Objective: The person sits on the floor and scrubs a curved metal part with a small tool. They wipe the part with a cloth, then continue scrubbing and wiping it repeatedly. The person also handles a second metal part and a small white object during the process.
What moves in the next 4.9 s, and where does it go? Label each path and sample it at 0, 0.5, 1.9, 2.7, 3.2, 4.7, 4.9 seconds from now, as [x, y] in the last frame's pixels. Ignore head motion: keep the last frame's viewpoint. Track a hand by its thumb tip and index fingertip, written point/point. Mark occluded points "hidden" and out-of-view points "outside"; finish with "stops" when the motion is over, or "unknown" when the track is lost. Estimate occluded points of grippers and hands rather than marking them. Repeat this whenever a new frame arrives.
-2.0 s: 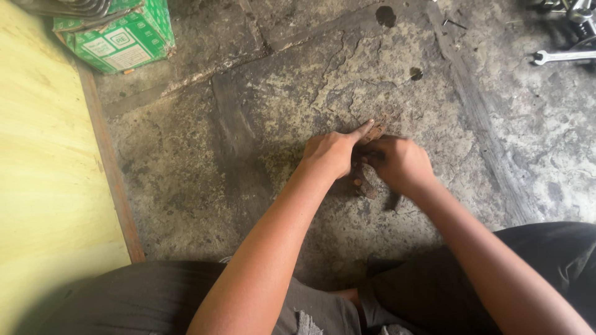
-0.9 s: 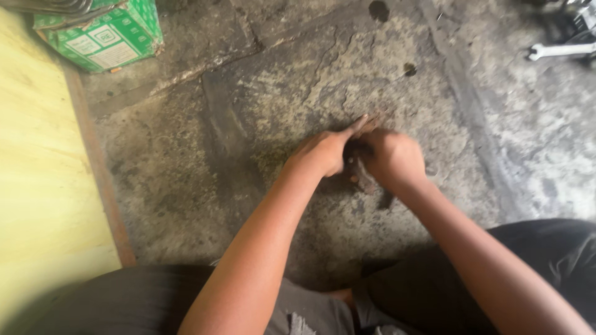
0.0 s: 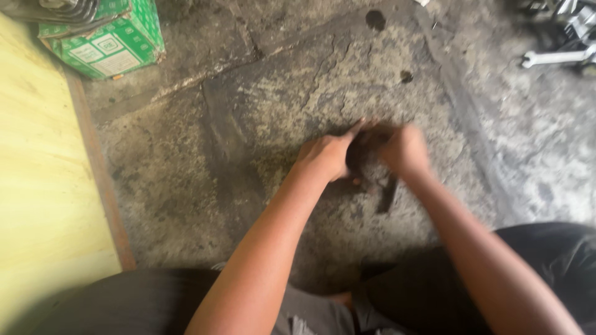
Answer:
rusty curved brake shoe: [356, 154] [355, 156] [357, 148] [359, 143] [355, 149] [359, 137] [356, 139]
small wire brush: [380, 140] [372, 143] [370, 145] [372, 139] [379, 136] [375, 132] [370, 133]
left hand: [345, 175]/[359, 120] [348, 172]/[361, 117] [344, 167]/[361, 111] [352, 170]/[361, 111] [231, 97]/[222, 113] [351, 148]/[346, 119] [348, 148]/[346, 120]
right hand: [370, 142]/[372, 134] [368, 137]/[372, 129] [368, 139]/[368, 130] [367, 142]/[365, 135] [365, 138]/[370, 131] [369, 133]/[366, 121] [365, 135]/[363, 124]

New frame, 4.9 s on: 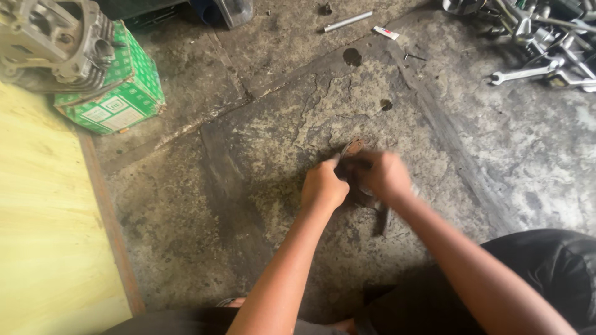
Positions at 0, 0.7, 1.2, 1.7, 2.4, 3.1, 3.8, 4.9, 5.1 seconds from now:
rusty curved brake shoe: [347, 171] [350, 171] [353, 171] [354, 170] [354, 169] [356, 170] stops
small wire brush: [359, 165] [371, 163] [375, 158] [374, 156] [362, 176] [388, 153] [382, 177] [374, 182] [370, 184]
left hand: [340, 181]/[337, 154] [346, 177]/[337, 158] [348, 178]/[339, 159] [346, 180]/[338, 159] [334, 184]/[339, 164] [355, 200]/[345, 147] [354, 202]/[352, 149] [348, 200]/[353, 149] [343, 199]/[351, 148]
right hand: [355, 167]/[352, 157] [362, 161]/[365, 154] [361, 163]/[362, 157] [361, 170]/[360, 167] [360, 181]/[360, 168] [373, 157]/[371, 153] [377, 181]/[372, 178] [377, 177]/[370, 172] [373, 175]/[371, 175]

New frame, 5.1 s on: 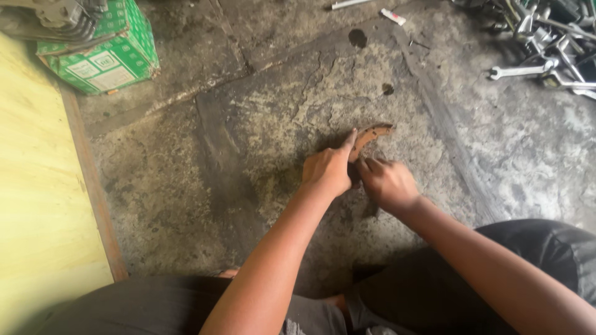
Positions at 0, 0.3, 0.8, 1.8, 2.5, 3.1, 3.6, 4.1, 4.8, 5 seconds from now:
rusty curved brake shoe: [357, 149] [359, 148] [362, 148] [360, 149] [360, 148] [361, 148] [363, 145] [360, 150] [361, 141] [361, 138]
small wire brush: [366, 167] [367, 169] [388, 140] [373, 163] [392, 134] [394, 130] [391, 133] [389, 136] [381, 145] [374, 153]
left hand: [339, 179]/[351, 130] [345, 178]/[354, 127] [346, 178]/[353, 129] [344, 177]/[354, 128] [350, 184]/[352, 131] [346, 181]/[353, 129] [340, 177]/[353, 130] [352, 177]/[355, 127] [354, 177]/[351, 125] [350, 169]/[352, 121]
right hand: [370, 158]/[367, 159] [370, 160]/[367, 158] [375, 157]/[372, 152] [379, 160]/[376, 154] [383, 147]/[386, 151] [382, 152]/[383, 147] [377, 159]/[376, 155] [378, 153]/[376, 145] [369, 149]/[367, 145] [370, 163]/[368, 158]

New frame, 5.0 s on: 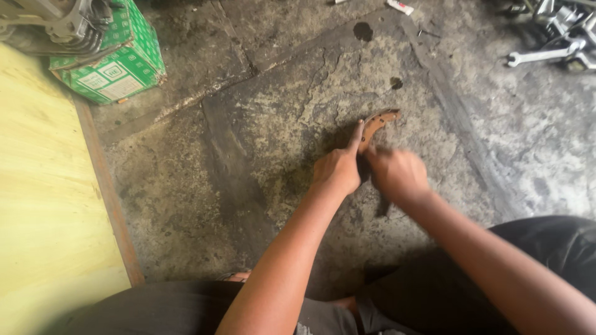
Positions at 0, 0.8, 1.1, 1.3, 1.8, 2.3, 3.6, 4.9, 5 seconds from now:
small wire brush: [381, 152] [394, 141] [390, 149] [396, 142] [389, 161] [391, 152] [388, 170] [389, 147] [394, 162]
left hand: [356, 170]/[356, 120] [358, 171]/[363, 123] [358, 160]/[364, 117] [363, 170]/[365, 123] [365, 175]/[362, 125] [368, 177]/[361, 122] [347, 168]/[363, 126] [355, 154]/[358, 117] [354, 148]/[357, 114]
right hand: [377, 162]/[375, 157] [378, 149]/[377, 145] [379, 155]/[378, 155] [382, 153]/[382, 152] [382, 182]/[378, 167] [386, 168]/[381, 162] [387, 165]/[378, 172] [383, 166]/[374, 161] [382, 173]/[375, 168]

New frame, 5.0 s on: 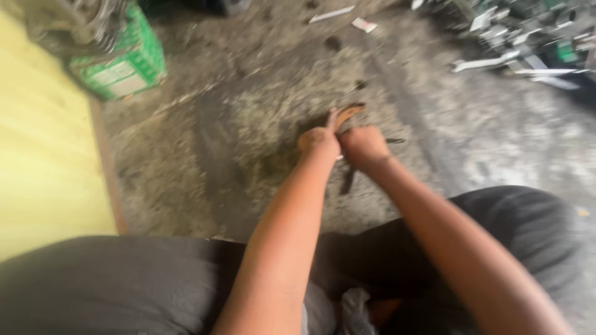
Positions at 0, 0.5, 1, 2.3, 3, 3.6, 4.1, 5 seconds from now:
rusty curved brake shoe: [340, 120] [345, 125] [340, 137] [345, 136] [328, 123] [338, 121] stops
small wire brush: [358, 137] [358, 95] [354, 105] [370, 147] [358, 128] [357, 125] [351, 138] [350, 143]
left hand: [328, 132]/[330, 104] [336, 150]/[331, 114] [335, 159]/[330, 121] [323, 155]/[337, 123] [313, 140]/[313, 120] [326, 130]/[323, 127] [327, 129]/[323, 131] [328, 130]/[322, 132]
right hand: [349, 146]/[344, 143] [351, 102]/[353, 100] [344, 109]/[350, 107] [366, 149]/[358, 147] [355, 135]/[347, 130] [346, 135]/[342, 131] [343, 145]/[338, 141] [342, 147]/[338, 143]

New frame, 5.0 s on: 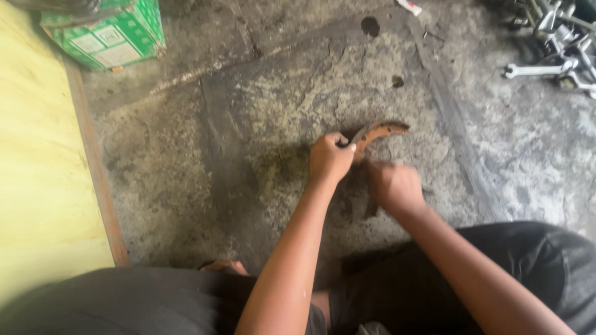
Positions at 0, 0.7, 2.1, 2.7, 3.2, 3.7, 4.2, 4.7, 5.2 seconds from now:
small wire brush: [380, 169] [382, 160] [381, 158] [381, 158] [397, 141] [396, 133] [385, 153] [381, 160] [416, 127]
left hand: [353, 147]/[346, 148] [353, 144]/[347, 143] [351, 152]/[347, 146] [361, 158]/[352, 152] [358, 166]/[352, 163] [359, 165]/[354, 163] [363, 165]/[354, 169] [364, 165]/[355, 167] [361, 156]/[351, 167]
right hand: [371, 173]/[365, 167] [373, 164]/[373, 161] [373, 156]/[374, 153] [380, 154]/[376, 148] [389, 144]/[391, 143] [389, 136]/[394, 141] [380, 151]/[384, 146] [376, 158]/[377, 148] [410, 128]/[409, 125]

